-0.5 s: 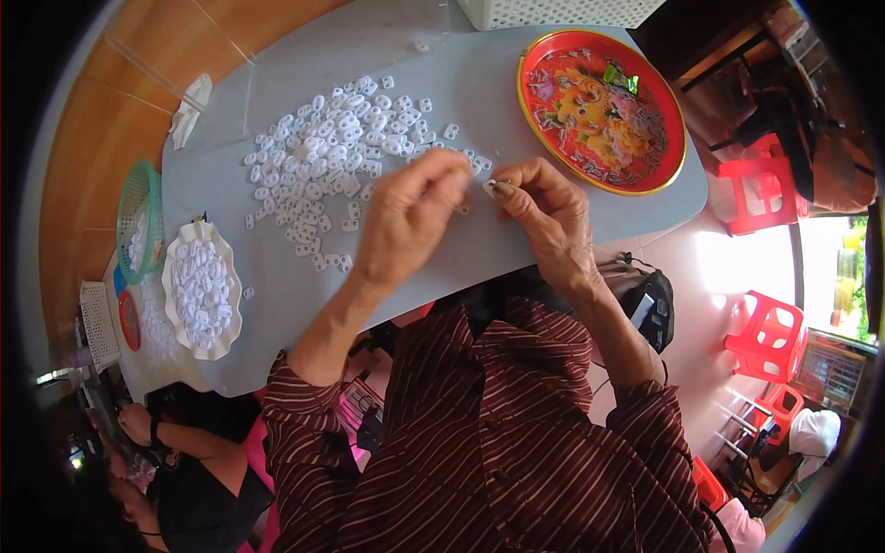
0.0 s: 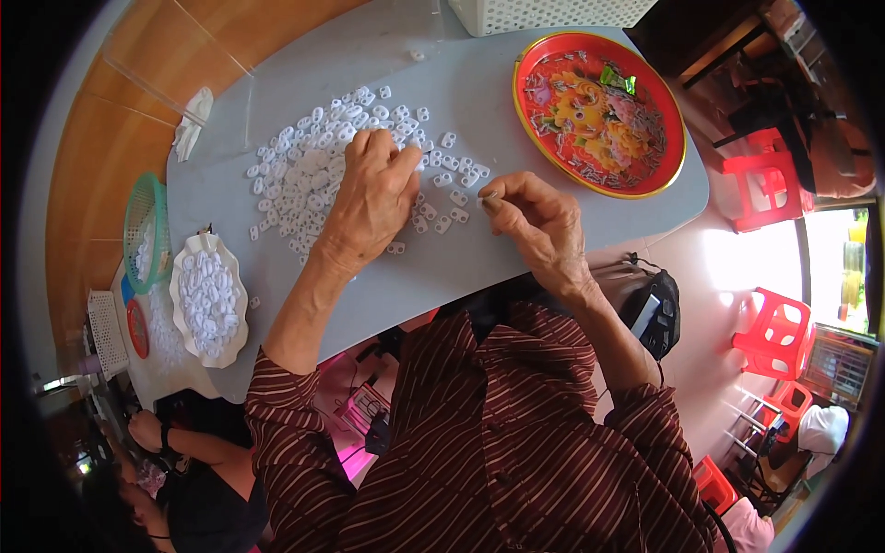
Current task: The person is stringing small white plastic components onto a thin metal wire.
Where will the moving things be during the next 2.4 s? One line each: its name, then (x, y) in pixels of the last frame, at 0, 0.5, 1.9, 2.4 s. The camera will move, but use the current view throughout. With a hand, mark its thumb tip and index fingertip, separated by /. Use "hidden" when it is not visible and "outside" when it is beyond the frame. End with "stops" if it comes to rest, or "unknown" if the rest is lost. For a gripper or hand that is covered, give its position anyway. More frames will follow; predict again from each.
small white plastic component: hidden (451, 188) (477, 202) (474, 196)
left hand: (407, 178)/(414, 157) (440, 176)/(456, 183) (467, 195)/(463, 208) (465, 193)/(465, 199)

